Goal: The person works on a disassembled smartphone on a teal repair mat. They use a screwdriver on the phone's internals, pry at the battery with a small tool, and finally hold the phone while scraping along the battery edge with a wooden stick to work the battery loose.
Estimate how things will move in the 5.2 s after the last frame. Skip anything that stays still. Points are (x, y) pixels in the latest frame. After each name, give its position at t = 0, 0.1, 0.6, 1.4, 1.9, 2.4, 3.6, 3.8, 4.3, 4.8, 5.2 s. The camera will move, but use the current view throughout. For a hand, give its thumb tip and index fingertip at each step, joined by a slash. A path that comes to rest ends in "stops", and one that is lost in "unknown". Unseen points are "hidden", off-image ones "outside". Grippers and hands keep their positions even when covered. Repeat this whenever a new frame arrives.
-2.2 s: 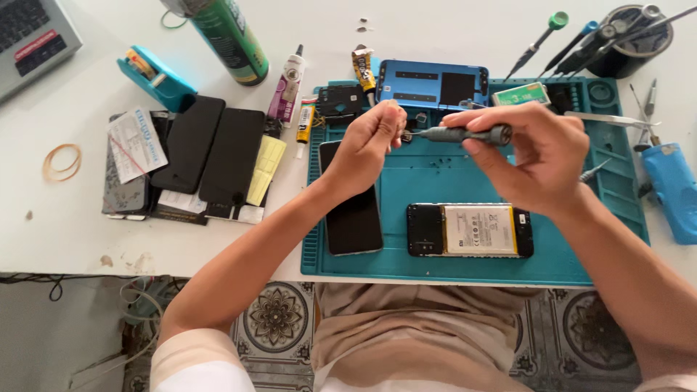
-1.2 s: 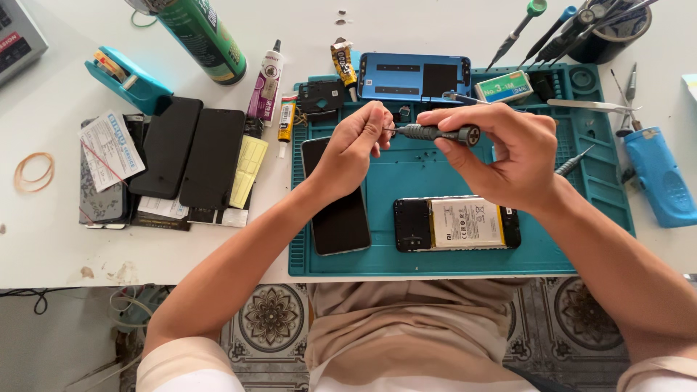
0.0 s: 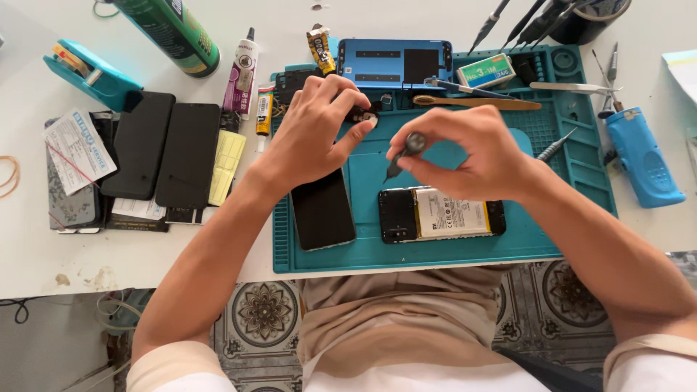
grey precision screwdriver: (405, 154) (401, 161) (398, 166) (390, 172) (400, 171) (396, 175) (405, 180) (396, 170) (397, 176) (433, 120) (430, 119)
left hand: (369, 127)/(364, 108) (371, 131)/(363, 110) (372, 129)/(365, 107) (378, 130)/(368, 110) (381, 132)/(369, 112) (382, 135)/(370, 113) (366, 159)/(375, 138) (370, 162)/(379, 148) (375, 153)/(376, 147) (371, 103)/(368, 122) (373, 106)/(367, 127)
right hand: (409, 160)/(402, 146) (403, 171)/(392, 158) (399, 178)/(386, 164) (398, 188)/(370, 154) (390, 189)/(389, 159) (389, 193)/(369, 156) (401, 194)/(360, 156) (383, 189)/(363, 150) (386, 194)/(368, 164) (410, 127)/(427, 103) (408, 126)/(425, 102)

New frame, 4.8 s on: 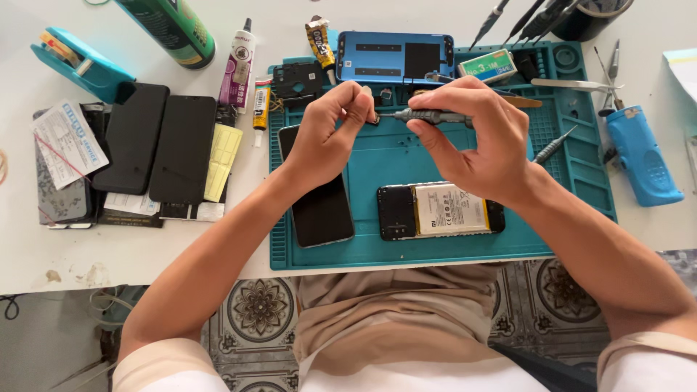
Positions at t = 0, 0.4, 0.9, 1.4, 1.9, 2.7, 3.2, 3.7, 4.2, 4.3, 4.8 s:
grey precision screwdriver: (433, 115) (430, 114) (427, 117) (431, 145) (417, 162) (422, 169) (423, 171) (421, 172) (426, 177) (425, 176) (431, 157)
left hand: (370, 98)/(367, 117) (372, 100)/(366, 122) (373, 104)/(367, 123) (387, 135)/(384, 119) (393, 191)/(391, 128) (392, 192)/(389, 129) (384, 155)/(393, 145) (390, 154)/(390, 146) (387, 126)/(381, 123) (386, 124)/(378, 122) (377, 113)/(373, 122)
right hand: (410, 123)/(428, 98) (408, 121)/(426, 98) (405, 125)/(422, 99) (419, 155)/(403, 128) (410, 176)/(386, 152) (426, 190)/(407, 166) (411, 187)/(402, 158) (413, 194)/(411, 163) (421, 196)/(423, 178) (430, 196)/(422, 180) (407, 193)/(397, 182)

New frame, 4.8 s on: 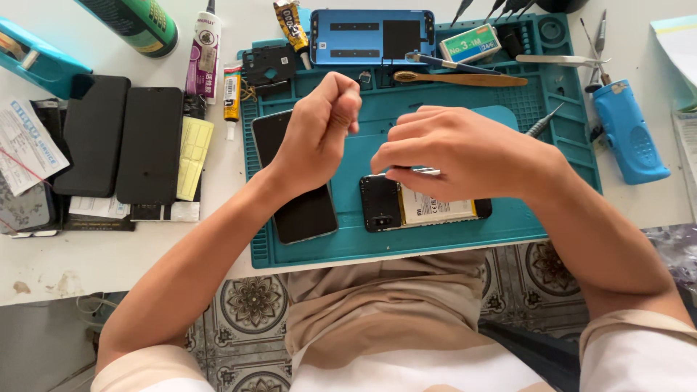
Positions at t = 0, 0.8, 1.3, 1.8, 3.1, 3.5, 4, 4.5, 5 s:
grey precision screwdriver: (414, 144) (423, 106) (415, 105) (416, 100) (414, 102) (413, 104) (412, 106) (418, 106) (420, 104)
left hand: (356, 99)/(354, 109) (339, 79)/(341, 117) (342, 86)/(359, 115) (339, 91)/(338, 110) (346, 89)/(354, 111) (349, 92)/(354, 116) (347, 92)/(357, 116) (350, 97)/(358, 117) (354, 99)/(359, 119)
right hand: (391, 182)/(380, 172) (402, 113)/(401, 93) (402, 114)/(403, 96) (408, 110)/(416, 92) (404, 113)/(404, 97) (403, 117)/(403, 97) (402, 115)/(404, 97) (404, 115)/(407, 95) (405, 114)/(407, 91)

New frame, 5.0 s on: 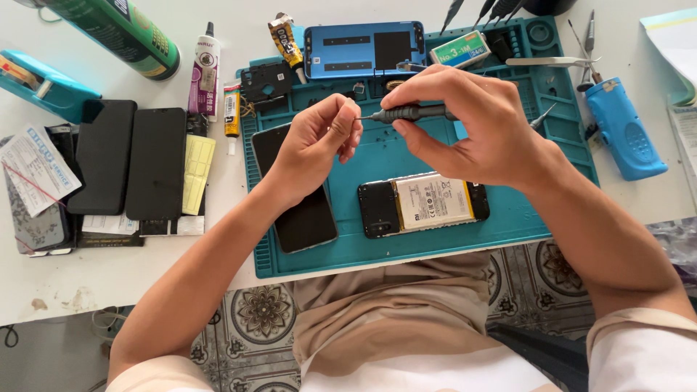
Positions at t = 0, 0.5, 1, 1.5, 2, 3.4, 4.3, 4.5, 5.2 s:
grey precision screwdriver: (413, 112) (412, 105) (409, 124) (447, 226) (446, 225) (421, 226) (420, 226) (419, 223) (450, 178)
left hand: (350, 110)/(356, 129) (362, 124)/(362, 132) (378, 145)/(384, 144) (402, 224)/(405, 146) (404, 224)/(404, 149) (385, 154)/(385, 149) (398, 159)/(389, 158) (404, 174)/(392, 175) (384, 133)/(377, 159)
right hand: (399, 122)/(399, 101) (392, 122)/(414, 60) (393, 147)/(439, 88) (432, 236)/(471, 212) (430, 232)/(471, 222) (416, 238)/(432, 222) (410, 234)/(431, 219) (407, 235)/(424, 221) (444, 182)/(505, 194)

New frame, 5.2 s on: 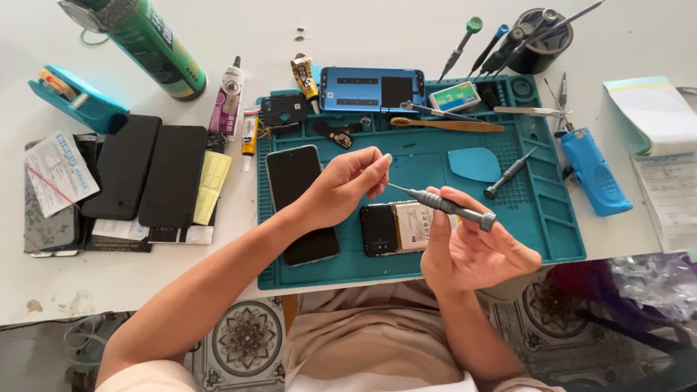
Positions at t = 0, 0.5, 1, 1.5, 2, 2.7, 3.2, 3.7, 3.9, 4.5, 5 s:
grey precision screwdriver: (445, 205) (441, 197) (440, 195) (391, 241) (397, 240) (466, 208) (462, 208) (462, 208) (463, 208) (459, 207) (456, 206)
left hand: (385, 162)/(377, 185) (387, 166)/(378, 187) (387, 168)/(379, 188) (369, 150)/(399, 179) (374, 151)/(403, 182) (402, 185)/(403, 202) (406, 194)/(400, 205) (404, 191)/(398, 203) stops
right hand: (440, 208)/(494, 221) (431, 201)/(486, 213) (431, 199)/(484, 210) (382, 246)/(404, 235) (387, 242)/(405, 231) (462, 213)/(520, 219) (457, 212)/(517, 214) (457, 213)/(516, 215) (458, 212)/(514, 218) (457, 213)/(512, 217) (454, 212)/(507, 216)

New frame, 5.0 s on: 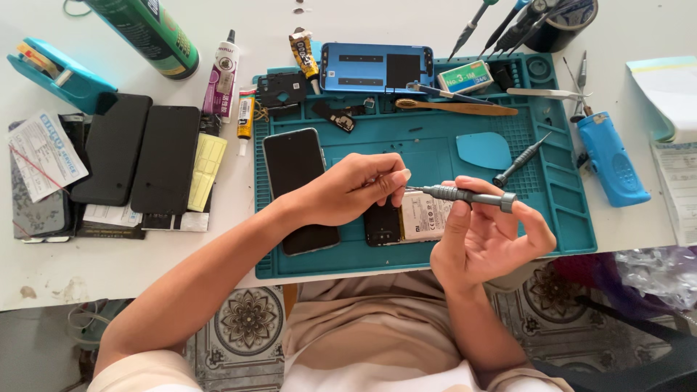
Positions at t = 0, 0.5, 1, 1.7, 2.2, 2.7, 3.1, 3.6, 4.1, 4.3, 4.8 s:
grey precision screwdriver: (462, 195) (455, 198) (392, 229) (387, 233) (384, 233) (384, 236) (379, 232) (377, 237) (387, 226) (410, 211) (448, 190)
left hand: (406, 177)/(397, 193) (395, 161)/(404, 189) (389, 157)/(408, 189) (388, 156)/(408, 189) (389, 155)/(410, 189) (388, 155)/(410, 189) (378, 142)/(378, 143) (382, 159)/(382, 146) (386, 152)/(376, 147) (381, 144)/(372, 143) (379, 163)/(376, 163)
right hand: (459, 201)/(516, 205) (450, 206)/(507, 202) (382, 236)/(399, 223) (381, 238)/(388, 228) (383, 248)/(379, 234) (389, 251)/(378, 237) (369, 245)/(369, 232) (373, 249)/(368, 242) (380, 232)/(390, 222) (402, 220)/(429, 200) (438, 199)/(475, 177)

